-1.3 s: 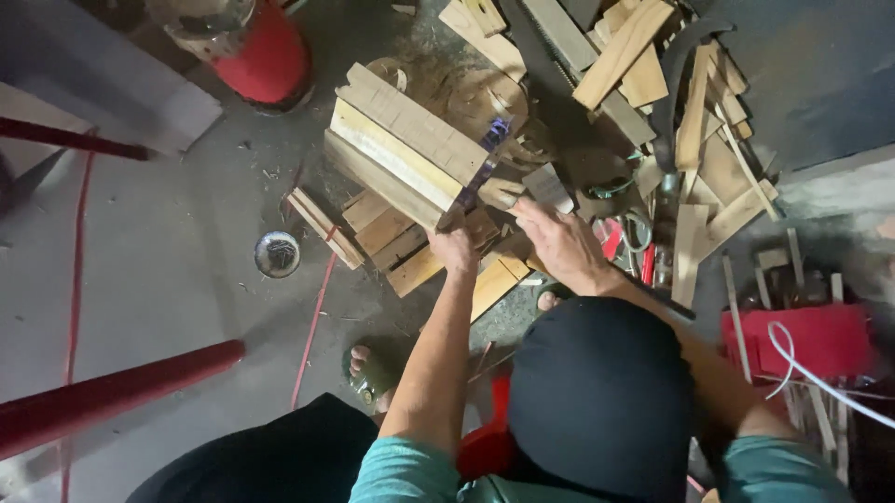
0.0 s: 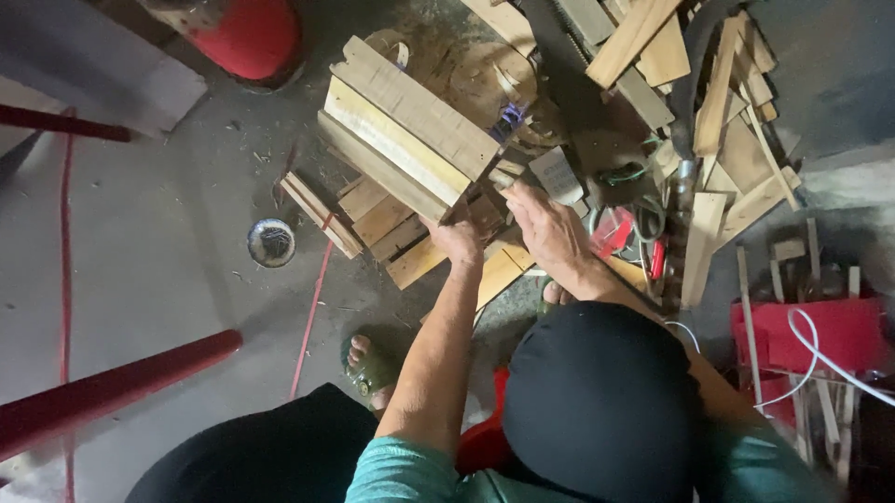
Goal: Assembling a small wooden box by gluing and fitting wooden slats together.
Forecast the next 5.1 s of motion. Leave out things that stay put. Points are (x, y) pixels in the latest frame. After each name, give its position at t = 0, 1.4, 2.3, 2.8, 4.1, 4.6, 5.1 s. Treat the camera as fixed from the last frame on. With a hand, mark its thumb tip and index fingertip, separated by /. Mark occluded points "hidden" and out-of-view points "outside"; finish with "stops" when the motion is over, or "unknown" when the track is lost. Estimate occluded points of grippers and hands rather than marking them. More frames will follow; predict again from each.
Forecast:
wooden slat assembly with hoops: (411, 130) (410, 127) (409, 131) (416, 126) (404, 132) (369, 140) (338, 138)
hammer with black grip: (543, 208) (536, 221) (536, 224) (536, 225) (602, 202) (586, 204) (582, 205)
left hand: (460, 196)/(431, 198) (451, 215)/(442, 211) (456, 210)/(448, 207) (451, 218)/(438, 209) (451, 199)/(452, 205) (432, 193)/(438, 192) (402, 176)/(412, 181)
right hand: (508, 206)/(504, 194) (512, 222)/(509, 211) (513, 217)/(506, 207) (510, 223)/(508, 206) (584, 198)/(590, 180) (573, 206)/(582, 177) (429, 178)/(417, 158)

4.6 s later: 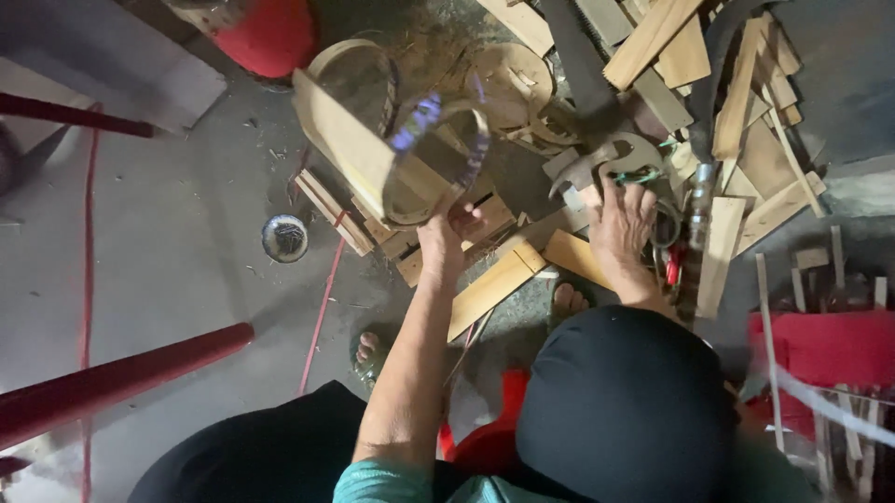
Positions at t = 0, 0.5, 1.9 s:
wooden slat assembly with hoops: (389, 137) (358, 133) (349, 31)
left hand: (451, 191)/(456, 191) (420, 173)/(431, 178) (457, 176)/(448, 151)
right hand: (593, 209)/(604, 179) (449, 176)/(437, 156) (497, 96)/(502, 79)

